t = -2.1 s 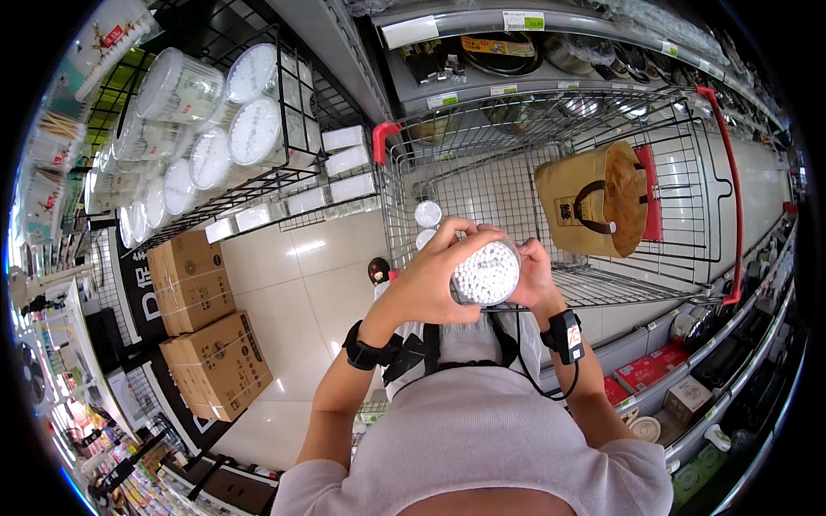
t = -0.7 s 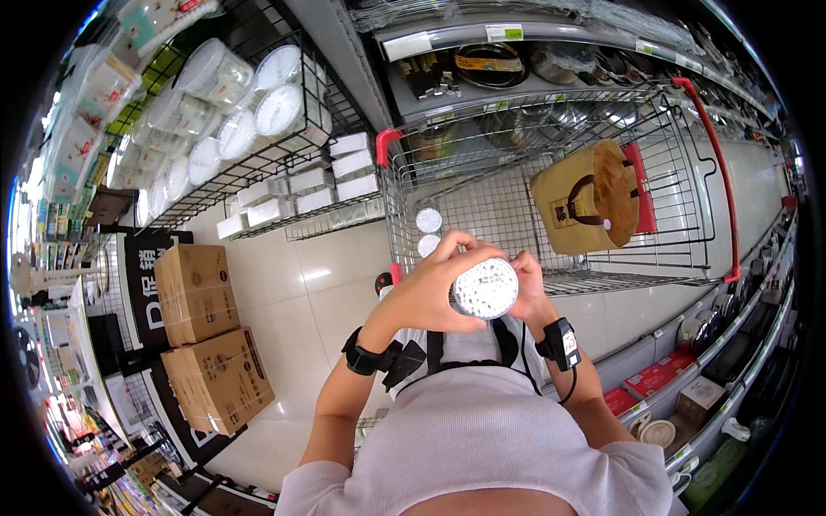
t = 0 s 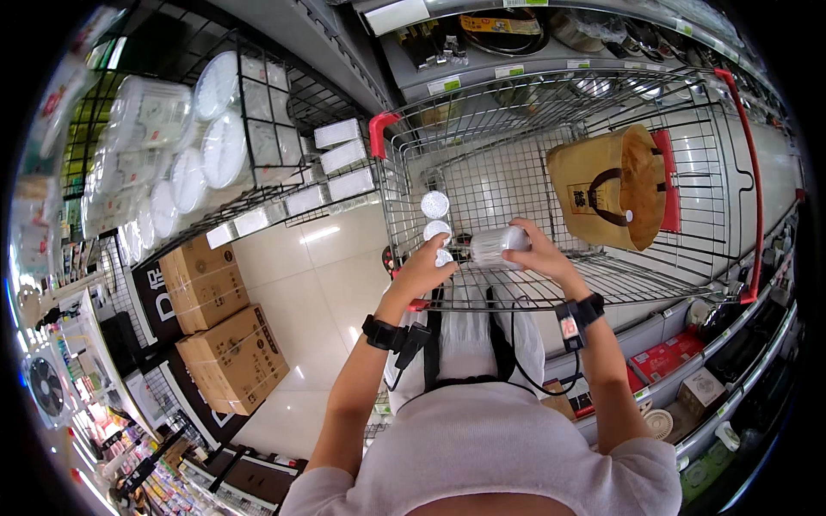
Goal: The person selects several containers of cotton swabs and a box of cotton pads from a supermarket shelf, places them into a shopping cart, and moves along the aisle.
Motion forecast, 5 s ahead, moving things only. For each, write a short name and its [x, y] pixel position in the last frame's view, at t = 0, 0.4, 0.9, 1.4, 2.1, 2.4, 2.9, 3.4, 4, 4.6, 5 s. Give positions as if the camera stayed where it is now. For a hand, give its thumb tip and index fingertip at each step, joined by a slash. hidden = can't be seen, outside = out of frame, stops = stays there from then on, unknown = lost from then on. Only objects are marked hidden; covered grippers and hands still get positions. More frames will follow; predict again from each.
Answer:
clear round tub of cotton swabs: [498, 246] [482, 253] [463, 266] [468, 261] stops
clear round tub of cotton swabs: [152, 114] [152, 114] [152, 114] [152, 114] [152, 114] [156, 118] [215, 244] [218, 345] [227, 351] [228, 353] [254, 358]
left hand: [454, 264]/[446, 236] [455, 283]/[449, 271] [452, 268]/[448, 252] [387, 272]/[392, 251] [208, 278]/[206, 266] [208, 287]/[205, 276] [216, 320]/[168, 267] [242, 380]/[166, 331] [251, 387]/[178, 340] [249, 388]/[177, 346] [269, 393]/[202, 342]
right hand: [506, 255]/[512, 226] [479, 269]/[478, 238] [466, 276]/[461, 254] [464, 214]/[466, 197] [174, 167]/[133, 115] [153, 139]/[160, 93] [224, 268]/[228, 198] [225, 328]/[212, 278] [236, 325]/[224, 293] [239, 326]/[228, 290] [274, 329]/[258, 286]

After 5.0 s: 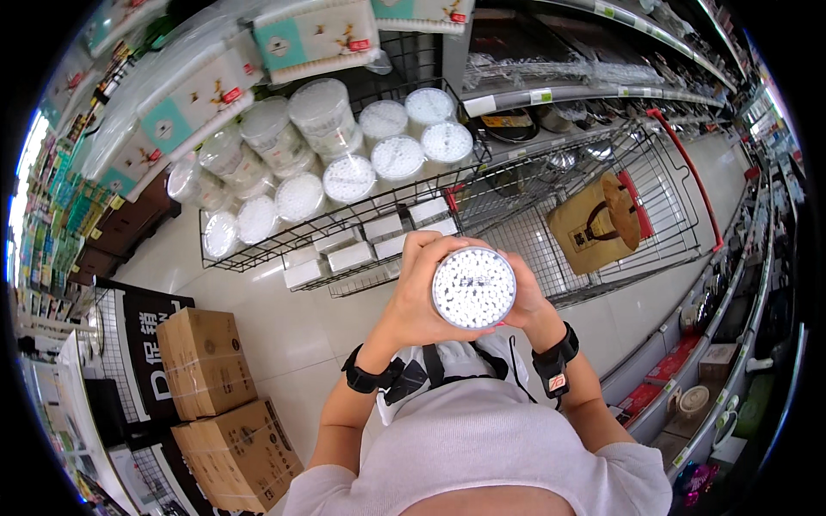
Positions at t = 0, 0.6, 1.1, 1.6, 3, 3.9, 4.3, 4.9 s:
clear round tub of cotton swabs: [474, 288] [537, 257] [570, 243] [572, 254] [557, 240] [535, 271] [523, 309] [533, 294]
left hand: [485, 325]/[465, 243] [542, 294]/[536, 216] [574, 280]/[563, 207] [579, 292]/[565, 217] [562, 280]/[543, 201] [522, 293]/[513, 282] [520, 297]/[513, 294] [491, 266]/[486, 258]
right hand: [501, 251]/[455, 243] [555, 233]/[515, 228] [578, 219]/[539, 217] [576, 224]/[534, 225] [572, 220]/[532, 214] [538, 274]/[535, 265] [528, 308]/[519, 297] [523, 251]/[518, 246]

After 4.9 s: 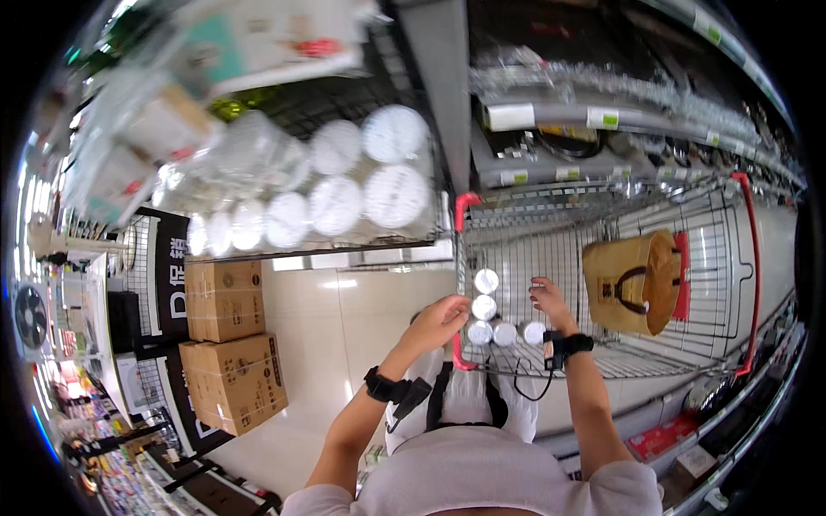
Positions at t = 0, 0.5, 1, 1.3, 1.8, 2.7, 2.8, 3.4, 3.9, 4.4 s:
clear round tub of cotton swabs: [258, 152] [258, 152] [269, 205] [325, 314] [387, 343] [501, 327] [532, 334] [561, 313] [551, 338] [548, 340]
left hand: [465, 316]/[467, 302] [283, 204]/[240, 173] [311, 225]/[265, 227] [268, 305]/[324, 256] [346, 296]/[405, 285] [502, 353]/[506, 281] [525, 357]/[548, 300] [548, 335]/[550, 304] [506, 334]/[500, 324] [508, 331]/[504, 322]
right hand: [533, 291]/[532, 281] [462, 245]/[461, 222] [436, 279]/[432, 243] [379, 360]/[384, 275] [387, 383]/[407, 292] [560, 333]/[576, 288] [556, 335]/[561, 298] [565, 317]/[566, 300] [559, 335]/[552, 326] [546, 340]/[541, 323]

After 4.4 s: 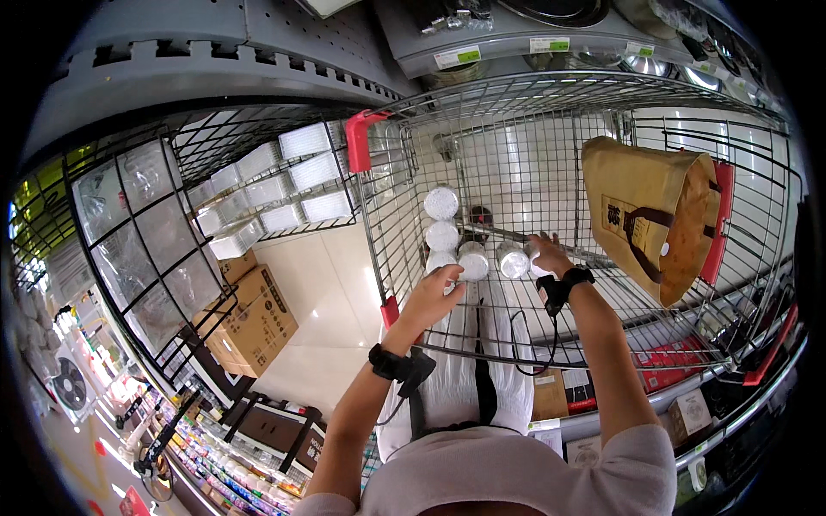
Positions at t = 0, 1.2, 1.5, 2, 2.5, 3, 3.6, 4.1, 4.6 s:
clear round tub of cotton swabs: [74, 267] [74, 267] [74, 267] [74, 268] [101, 323] [172, 418] [192, 437] [202, 440] [222, 417]
left hand: [463, 286]/[459, 270] [232, 358]/[228, 342] [148, 355]/[143, 345] [146, 358]/[139, 348] [148, 362]/[126, 341] [199, 437]/[136, 423] [209, 454]/[152, 445] [216, 454]/[161, 447] unknown
right hand: [536, 260]/[530, 236] [341, 304]/[327, 279] [143, 369]/[122, 359] [89, 283]/[70, 273] [118, 345]/[89, 326] [182, 431]/[160, 370] [188, 428]/[171, 381] [198, 428]/[182, 382] [206, 414]/[186, 378]

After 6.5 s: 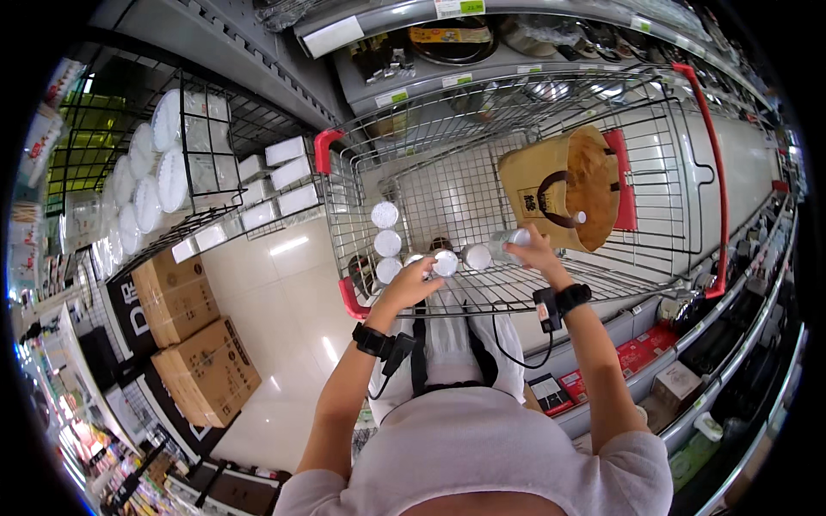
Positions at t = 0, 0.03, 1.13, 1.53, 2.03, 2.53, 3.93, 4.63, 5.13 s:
clear round tub of cotton swabs: [511, 244] [509, 246] [474, 255] [411, 272] [382, 278] stops
clear round tub of cotton swabs: [82, 215] [82, 215] [82, 215] [82, 215] [82, 215] [82, 215] [124, 351] [146, 394] [188, 426]
left hand: [442, 282]/[436, 261] [439, 284]/[433, 265] [418, 300]/[411, 290] [406, 304]/[399, 293] [393, 313]/[385, 299] [284, 302]/[282, 287] [109, 318]/[131, 296] [155, 323]/[184, 321] [203, 377]/[294, 354]
right hand: [504, 250]/[525, 228] [503, 251]/[522, 230] [480, 269]/[476, 251] [416, 274]/[407, 261] [408, 280]/[400, 263] [385, 217]/[383, 200] [160, 360]/[111, 331] [202, 398]/[145, 354] [281, 418]/[223, 341]

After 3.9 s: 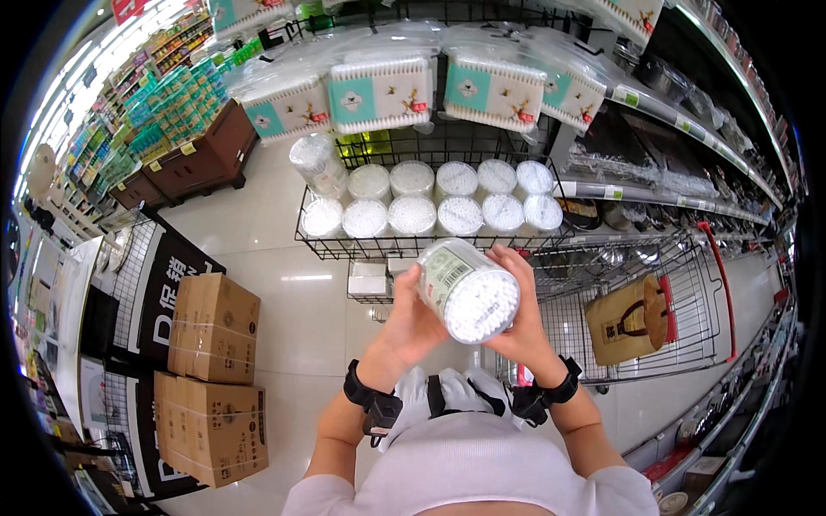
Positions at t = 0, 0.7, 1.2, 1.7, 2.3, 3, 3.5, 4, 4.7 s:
clear round tub of cotton swabs: [467, 289] [530, 325] [616, 325] [634, 306] [592, 333] [537, 372] [549, 369] [549, 369] hidden
left hand: [408, 259]/[461, 258] [481, 293]/[519, 301] [575, 325]/[587, 343] [596, 311]/[589, 313] [565, 334]/[548, 341] [538, 373]/[533, 374] [521, 365]/[516, 363] [424, 279]/[421, 267] [342, 172]/[320, 151]
right hand: [465, 330]/[500, 257] [541, 360]/[546, 289] [629, 344]/[586, 307] [633, 312]/[605, 296] [589, 344]/[578, 328] [529, 384]/[525, 371] [555, 348]/[555, 342] [555, 274]/[552, 266] [454, 298]/[443, 279]

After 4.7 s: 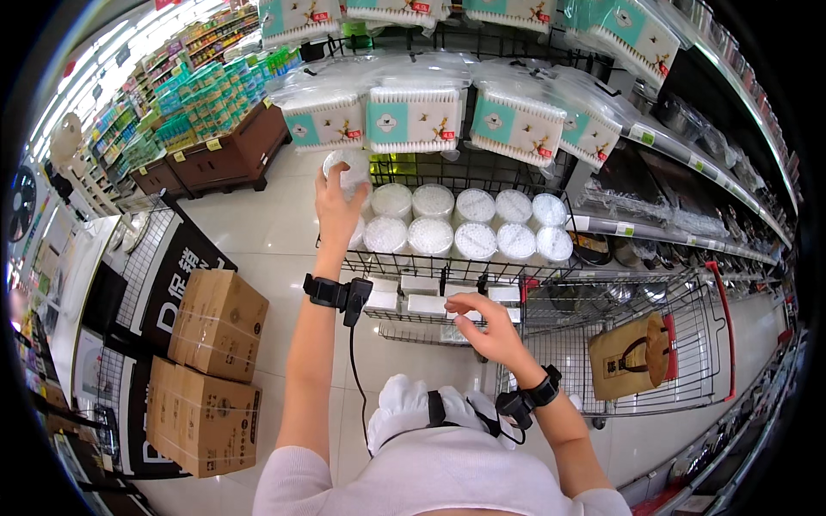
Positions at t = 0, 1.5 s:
clear round tub of cotton swabs: [346, 173] [482, 344]
left hand: [365, 188]/[346, 166] [450, 341]/[449, 307]
right hand: [461, 318]/[452, 299] [470, 379]/[501, 322]

